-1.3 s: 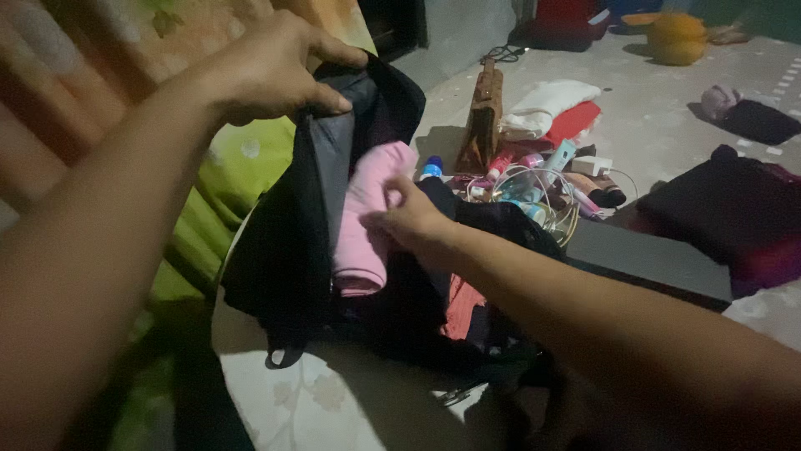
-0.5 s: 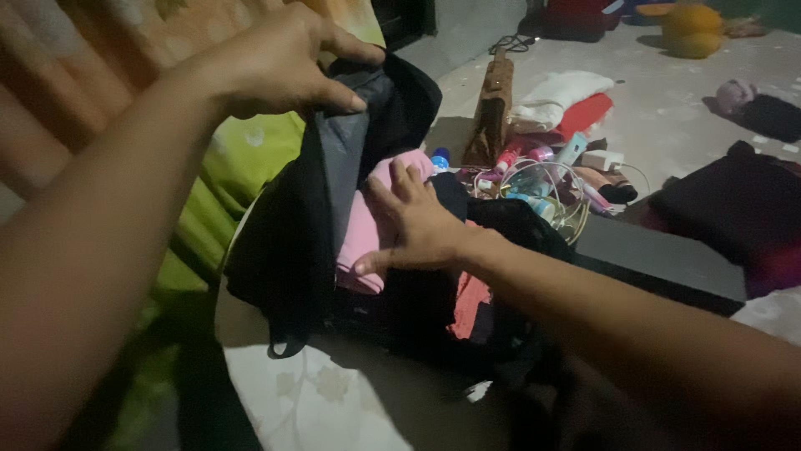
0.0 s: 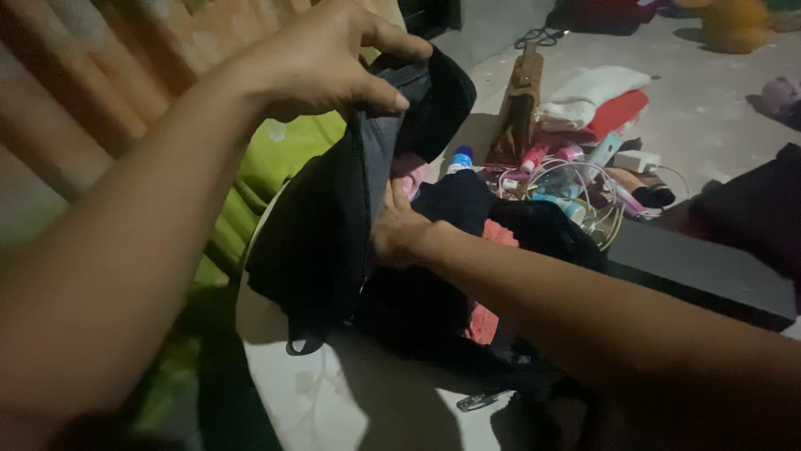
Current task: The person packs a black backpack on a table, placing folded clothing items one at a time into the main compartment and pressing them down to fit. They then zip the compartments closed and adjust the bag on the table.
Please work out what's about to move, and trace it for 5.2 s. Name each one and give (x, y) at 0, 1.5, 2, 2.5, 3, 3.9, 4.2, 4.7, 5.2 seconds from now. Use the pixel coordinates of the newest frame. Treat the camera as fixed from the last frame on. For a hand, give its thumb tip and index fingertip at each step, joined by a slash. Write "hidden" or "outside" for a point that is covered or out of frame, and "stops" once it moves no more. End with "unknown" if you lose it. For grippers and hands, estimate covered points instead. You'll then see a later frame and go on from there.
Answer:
black backpack: (376, 269) (380, 261) (385, 269) (432, 280) (403, 261) stops
dark brownish-black garment: (757, 210) (757, 210) (757, 210) (757, 210) outside (714, 258) (712, 223) (716, 406) (683, 390)
left hand: (401, 106)/(425, 46) (424, 107)/(447, 46) (447, 136)/(472, 72) (534, 167)/(532, 120) (776, 294)/(735, 264) (773, 214)/(777, 225) outside/(786, 188) outside/(770, 436) (712, 418)/(707, 368)
right hand: (364, 245)/(347, 212) (412, 331)/(438, 211) (504, 317)/(531, 211) (795, 239)/(800, 237) (774, 255)/(786, 242) outside outside outside/(773, 419) (735, 395)/(742, 376)

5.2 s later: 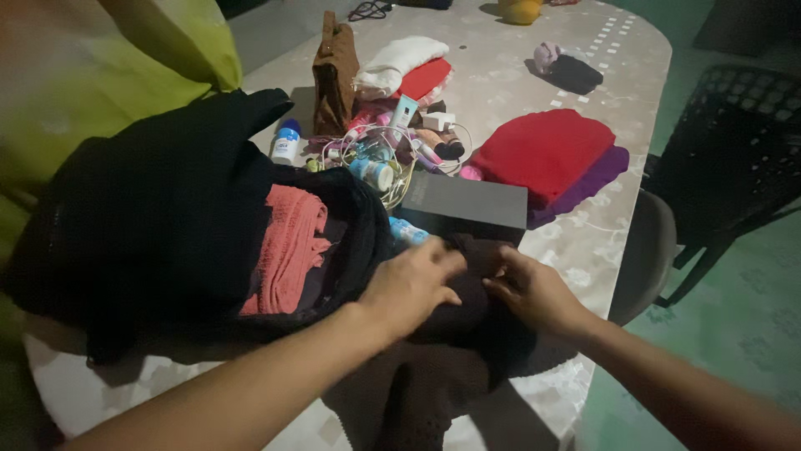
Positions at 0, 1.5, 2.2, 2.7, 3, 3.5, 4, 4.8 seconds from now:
dark brownish-black garment: (476, 294) (465, 260) (404, 212) (317, 218) (320, 236) (340, 245) (348, 236) (344, 243)
left hand: (460, 303)/(457, 268) (454, 250)/(396, 245) (417, 179)/(402, 209) (334, 195)/(271, 197) (345, 223)/(280, 167) (357, 248)/(340, 206) (368, 233)/(345, 202) (368, 231)/(348, 195)
right hand: (485, 285)/(491, 271) (468, 253)/(490, 227) (433, 203)/(412, 213) (349, 224)/(340, 219) (399, 252)/(376, 247) (406, 243)/(385, 234) (403, 235)/(378, 228) (419, 252)/(383, 229)

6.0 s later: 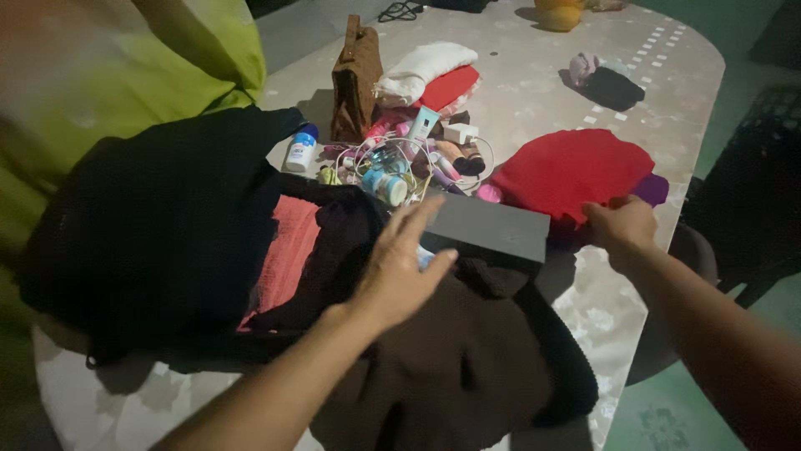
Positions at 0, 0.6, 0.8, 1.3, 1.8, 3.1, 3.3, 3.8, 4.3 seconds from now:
red garment: (572, 173) (574, 170) (574, 168) (589, 166) (578, 223) (522, 151) (523, 194) (476, 307) (475, 309)
left hand: (451, 254)/(437, 196) (462, 273)/(455, 218) (462, 276)/(457, 221) (476, 254)/(472, 194) (553, 208)/(530, 120) (471, 75)/(463, 110) (445, 196)/(455, 147) (435, 365)/(426, 324) (435, 324)/(423, 301)
right hand: (589, 210)/(609, 203) (570, 211)/(560, 204) (576, 183)/(572, 185) (639, 157)/(627, 147) (655, 161)/(620, 159) (635, 135)/(618, 103) (612, 207)/(592, 171) (531, 367)/(521, 344) (512, 319)/(514, 320)

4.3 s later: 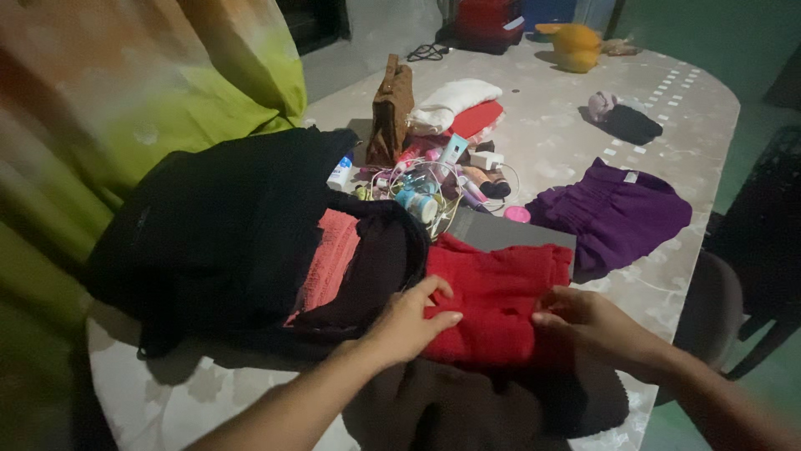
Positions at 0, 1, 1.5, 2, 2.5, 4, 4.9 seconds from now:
red garment: (498, 301) (499, 293) (498, 304) (503, 326) (495, 319) (509, 262) (504, 274)
left hand: (460, 316)/(449, 296) (474, 363)/(463, 321) (479, 344)/(466, 324) (490, 342)/(477, 303) (469, 352)/(474, 305) (527, 231)/(452, 237) (497, 199)/(459, 219)
right hand: (532, 316)/(533, 319) (517, 333)/(507, 307) (511, 363)/(504, 314) (508, 324)/(518, 326) (508, 313)/(498, 291) (523, 238)/(544, 220) (526, 230)/(485, 241)

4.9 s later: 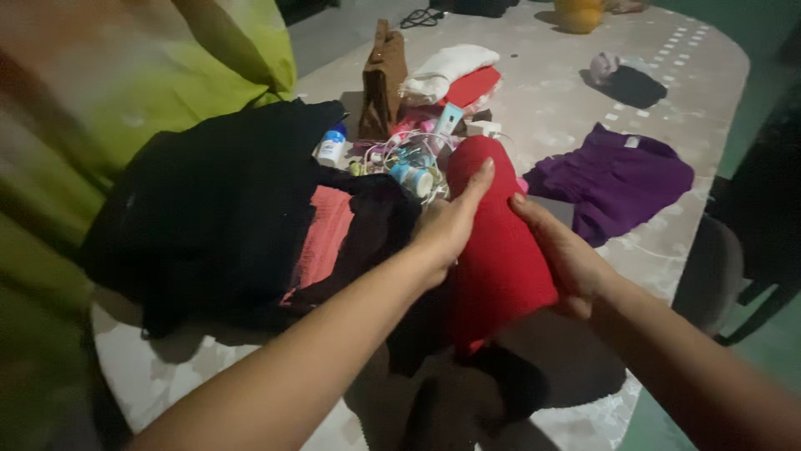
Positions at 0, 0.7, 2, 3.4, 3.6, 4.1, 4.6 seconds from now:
red garment: (497, 244) (366, 196) (351, 228) (309, 237) (322, 238) stops
left hand: (490, 168)/(452, 191) (377, 179)/(341, 159) (368, 241)/(370, 209) (394, 222)/(370, 170) (440, 220)/(421, 166) (479, 258)/(483, 210) (480, 256)/(489, 211)
right hand: (519, 199)/(478, 212) (372, 195)/(346, 206) (428, 213)/(409, 189) (601, 212)/(614, 201) (624, 208)/(633, 208) (623, 186)/(605, 209) (640, 157)/(621, 154)

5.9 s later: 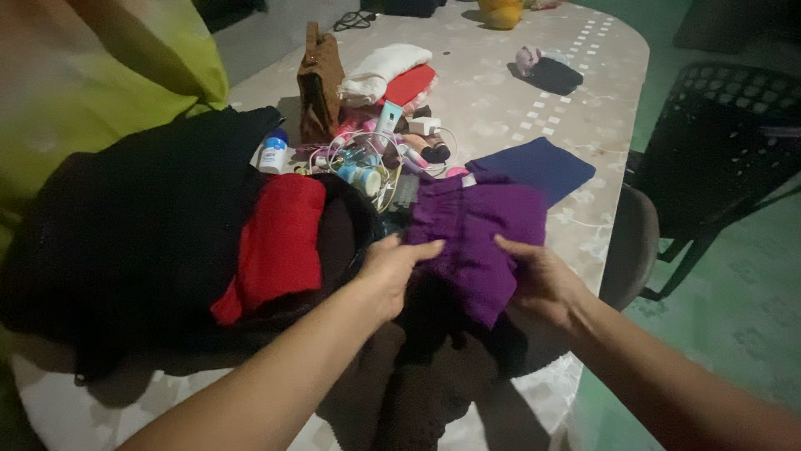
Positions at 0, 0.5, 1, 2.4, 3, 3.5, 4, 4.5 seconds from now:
purple garment: (476, 242) (465, 262) (474, 267) (460, 211) (455, 214) (455, 235) (460, 228) (454, 242)
left hand: (445, 244)/(439, 234) (423, 258)/(408, 260) (451, 280)/(414, 302) (423, 306)/(429, 282) (431, 295)/(474, 287) (429, 288)/(441, 265) (453, 292)/(455, 269) (451, 271)/(436, 252)
right hand: (497, 236)/(479, 239) (490, 237)/(510, 202) (451, 242)/(449, 192) (526, 289)/(507, 257) (517, 291)/(510, 258) (495, 291)/(495, 252) (476, 311)/(470, 278) (475, 277)/(477, 244)

